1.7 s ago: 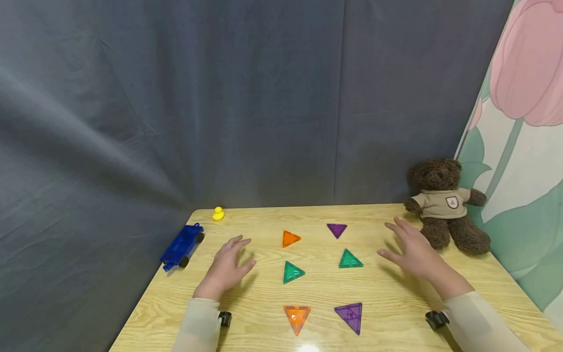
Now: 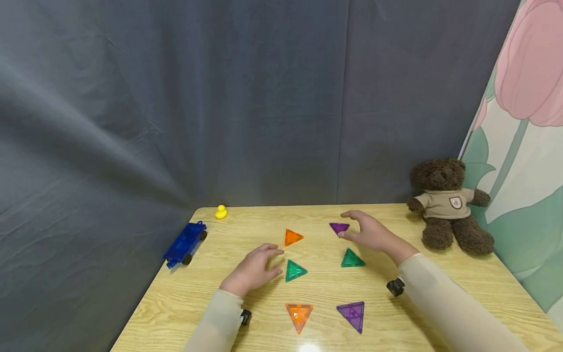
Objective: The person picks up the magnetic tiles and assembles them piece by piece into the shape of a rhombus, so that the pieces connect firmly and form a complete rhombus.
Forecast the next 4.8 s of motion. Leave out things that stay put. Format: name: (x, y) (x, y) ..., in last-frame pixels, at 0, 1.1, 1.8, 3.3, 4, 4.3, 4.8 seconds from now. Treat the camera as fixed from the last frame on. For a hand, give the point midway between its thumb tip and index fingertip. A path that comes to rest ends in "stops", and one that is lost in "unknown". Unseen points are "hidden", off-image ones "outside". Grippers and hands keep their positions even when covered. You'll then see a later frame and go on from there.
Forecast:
green triangular magnetic tile: (294, 271) (295, 270) (292, 267) (271, 263) stops
left hand: (289, 260) (300, 268) (297, 273) (275, 267) stops
right hand: (347, 224) (329, 221) (319, 224) (305, 236) (300, 238) stops

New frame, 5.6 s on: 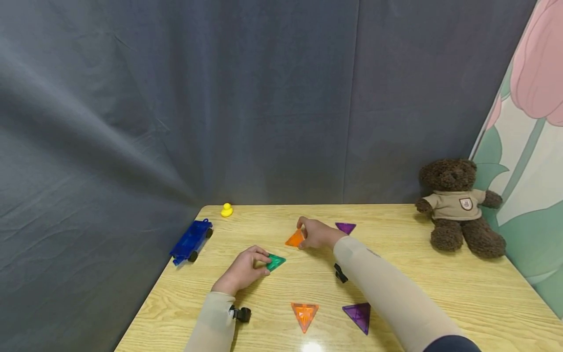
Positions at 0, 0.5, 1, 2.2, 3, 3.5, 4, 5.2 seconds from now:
green triangular magnetic tile: (275, 261) (276, 261) (283, 258) (292, 257) (292, 257) (293, 255) (298, 252) (298, 252)
left hand: (278, 266) (278, 267) (285, 266) (296, 264) (296, 264) (297, 264) (301, 275) (313, 310)
right hand: (304, 239) (310, 239) (310, 238) (307, 247) (308, 254) (310, 253) (316, 248) (317, 249)

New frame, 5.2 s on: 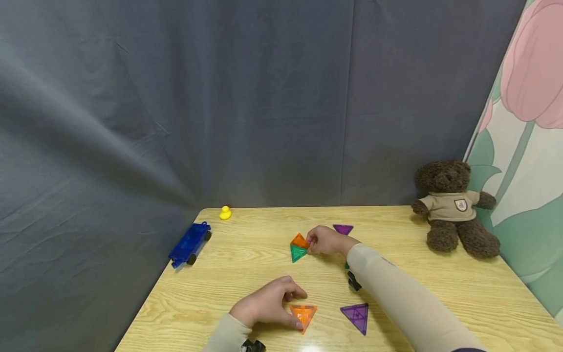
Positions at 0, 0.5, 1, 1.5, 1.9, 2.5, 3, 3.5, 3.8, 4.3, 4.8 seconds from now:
orange triangular magnetic tile: (304, 316) (303, 312) (303, 310) (303, 307) (304, 301) (298, 283) (286, 263) (279, 250) (279, 245) (282, 243) (285, 243)
left hand: (311, 310) (312, 312) (312, 313) (308, 307) (307, 300) (300, 286) (289, 267) (283, 254) (283, 250) (287, 248) (290, 248)

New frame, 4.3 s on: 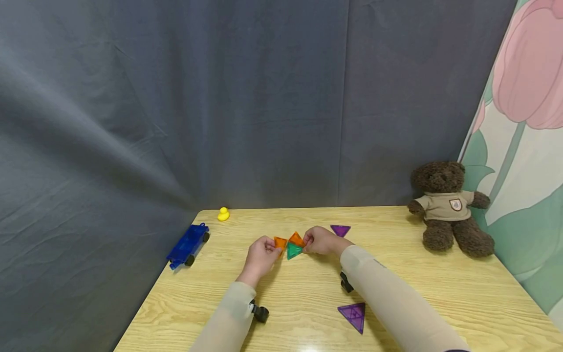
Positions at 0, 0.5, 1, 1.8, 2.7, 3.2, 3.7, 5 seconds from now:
green triangular magnetic tile: (293, 250) (293, 250) (293, 250) (295, 250) (295, 252) (289, 253) (284, 254) (276, 255)
orange triangular magnetic tile: (296, 240) (296, 239) (296, 239) (296, 242) (296, 244) (290, 245) (284, 247) (276, 248)
orange triangular magnetic tile: (280, 243) (283, 244) (285, 245) (288, 244) (288, 247) (282, 248) (276, 249) (268, 251)
green triangular magnetic tile: (346, 265) (346, 265) (346, 265) (346, 265) (346, 265) (346, 265) (351, 260) (375, 262)
left hand: (285, 248) (288, 248) (293, 250) (295, 250) (296, 248) (291, 250) (285, 252) (276, 254)
right hand: (311, 250) (311, 250) (311, 250) (311, 250) (318, 246) (332, 252) (351, 264) (380, 265)

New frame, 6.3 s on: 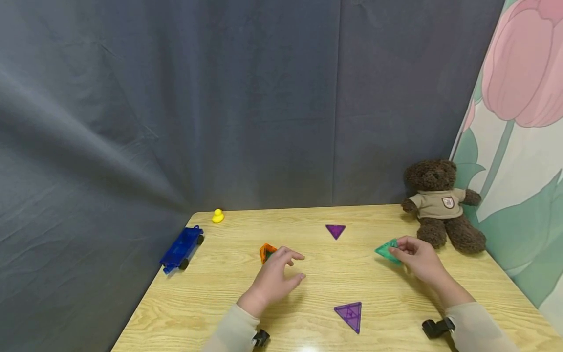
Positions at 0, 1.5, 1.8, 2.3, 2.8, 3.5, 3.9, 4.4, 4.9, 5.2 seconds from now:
green triangular magnetic tile: (389, 251) (390, 249) (390, 249) (390, 250) (390, 251) (389, 251) (387, 251) (370, 249) (355, 250) (349, 252)
purple triangular magnetic tile: (351, 314) (351, 314) (351, 314) (351, 314) (349, 310) (342, 296) (336, 288) (333, 281) (328, 276) (327, 275)
left hand: (311, 267) (354, 316) (354, 320) (356, 322) (353, 318) (344, 304) (339, 297) (336, 287) (331, 283) (329, 283)
right hand: (397, 248) (402, 246) (402, 246) (401, 247) (401, 248) (400, 248) (396, 248) (380, 247) (365, 248) (359, 249)

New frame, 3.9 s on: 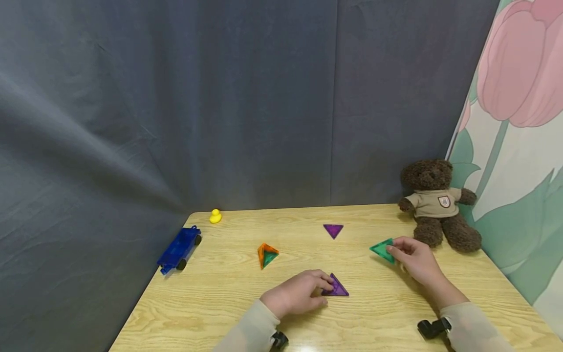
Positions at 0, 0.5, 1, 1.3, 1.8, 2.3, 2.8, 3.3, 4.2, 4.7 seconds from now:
green triangular magnetic tile: (384, 250) (368, 248) (353, 249) (347, 251) (336, 254) (332, 257) (330, 259) (327, 262) stops
purple triangular magnetic tile: (334, 287) (331, 281) (326, 276) stops
left hand: (337, 296) (334, 286) (328, 282) stops
right hand: (394, 247) (378, 246) (362, 248) (357, 249) (346, 251) (342, 255) (340, 259) stops

